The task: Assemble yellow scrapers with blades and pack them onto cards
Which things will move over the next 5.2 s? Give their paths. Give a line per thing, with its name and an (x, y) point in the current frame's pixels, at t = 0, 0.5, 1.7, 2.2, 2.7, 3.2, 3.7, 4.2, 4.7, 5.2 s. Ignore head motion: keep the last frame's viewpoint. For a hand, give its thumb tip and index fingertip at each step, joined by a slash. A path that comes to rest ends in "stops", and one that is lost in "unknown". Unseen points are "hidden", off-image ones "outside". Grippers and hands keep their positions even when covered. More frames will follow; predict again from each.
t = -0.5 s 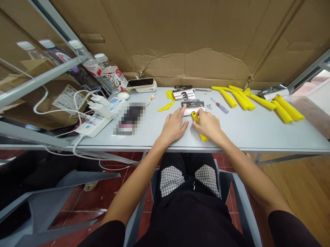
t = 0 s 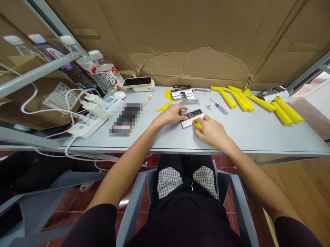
yellow scraper packed on a card: (198, 126) (195, 121) (261, 137) (290, 86) (275, 100) (270, 102) (271, 102) (274, 107) stops
yellow T-shaped scraper handle: (243, 97) (243, 97) (243, 97) (243, 97) (243, 97) (243, 97) (243, 97) (243, 97) (240, 92) (235, 86)
left hand: (186, 118)/(188, 110) (186, 116)/(186, 115) (195, 115)/(192, 114) stops
right hand: (199, 130)/(195, 123) (197, 124)/(192, 120) (261, 139)/(253, 136) (286, 87)/(286, 83) (271, 101)/(272, 97) (266, 103)/(267, 100) (266, 102)/(267, 101) unknown

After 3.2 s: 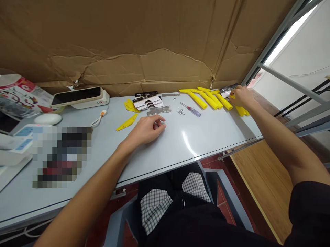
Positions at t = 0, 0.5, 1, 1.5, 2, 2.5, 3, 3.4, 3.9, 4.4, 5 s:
yellow T-shaped scraper handle: (213, 97) (213, 97) (213, 97) (209, 93) (202, 87) (153, 116) (160, 126) (160, 126) (163, 131) stops
left hand: (165, 125)/(165, 123) (165, 125)/(165, 123) (165, 125)/(165, 123) (164, 126)/(165, 124) (165, 124)/(164, 121) (136, 103)/(138, 102) (153, 107)/(152, 111) (155, 110)/(154, 114) (158, 115)/(158, 115) (158, 116)/(157, 112) (159, 117)/(157, 111)

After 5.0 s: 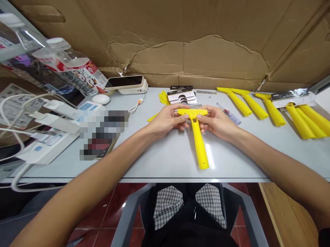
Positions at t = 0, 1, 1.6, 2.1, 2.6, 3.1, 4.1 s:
yellow T-shaped scraper handle: (197, 136) (199, 144) stops
left hand: (192, 117)/(191, 109) (162, 81)/(170, 88) (151, 86)/(161, 92) (163, 96)/(162, 93) unknown
right hand: (194, 117)/(197, 114) (220, 87)/(218, 97) (236, 82)/(227, 93) (229, 92)/(228, 93) (211, 110)/(208, 110) (207, 112)/(200, 115) (207, 108)/(207, 102)

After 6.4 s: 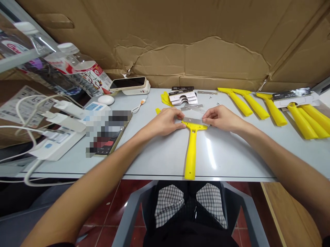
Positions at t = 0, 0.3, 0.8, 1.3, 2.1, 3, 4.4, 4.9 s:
yellow T-shaped scraper handle: (192, 146) (198, 144) (193, 140) (194, 137) (193, 139) (197, 142) stops
metal scraper blade: (194, 121) (196, 119) (196, 113) (194, 111) (194, 113) stops
left hand: (186, 126)/(185, 121) (187, 126)/(183, 120) (190, 116)/(190, 111) (188, 112)/(186, 107) (189, 116)/(191, 113) (186, 112)/(188, 114) (185, 114)/(184, 109) (173, 104)/(172, 103)
right hand: (203, 122)/(202, 123) (203, 120)/(204, 122) (200, 116)/(205, 117) (200, 117)/(203, 114) (202, 112)/(203, 102) (200, 117)/(204, 108) (200, 115)/(205, 112) (201, 116)/(206, 112)

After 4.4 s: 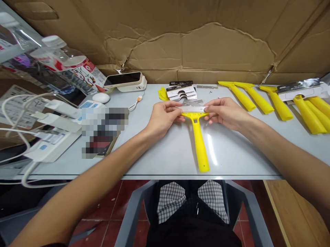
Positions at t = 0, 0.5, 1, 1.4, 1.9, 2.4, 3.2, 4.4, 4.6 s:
flat yellow clamp plate: (156, 108) (156, 108) (159, 114) (168, 111) (171, 99) (187, 93) (195, 112) (194, 115) (194, 116)
left hand: (184, 110)/(183, 105) (171, 100)/(170, 99) (156, 117)/(164, 110) (161, 110)/(162, 110) (172, 100)/(168, 94) (181, 104)/(174, 96) (186, 113)/(180, 108) (192, 117)/(188, 117) (192, 116)/(188, 116)

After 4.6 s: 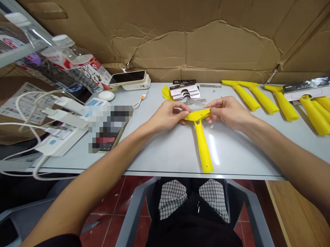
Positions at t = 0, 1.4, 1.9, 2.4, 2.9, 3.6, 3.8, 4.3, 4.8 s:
flat yellow clamp plate: (197, 115) (179, 104) (188, 99) (189, 99) (197, 104) (198, 110) (198, 111) (199, 108) (197, 106)
left hand: (195, 114)/(190, 115) (179, 106)/(183, 99) (180, 97)/(179, 94) (181, 94)/(177, 95) (190, 103)/(182, 104) (191, 111)/(185, 109) (191, 111)/(183, 105) (190, 107)/(184, 101) (187, 105)/(184, 100)
right hand: (202, 112)/(205, 110) (206, 110)/(206, 107) (204, 109)/(207, 106) (204, 109)/(207, 107) (204, 109)/(207, 107) (204, 110)/(207, 107) (204, 109)/(206, 106) (205, 108)/(207, 105) (207, 107)/(208, 104)

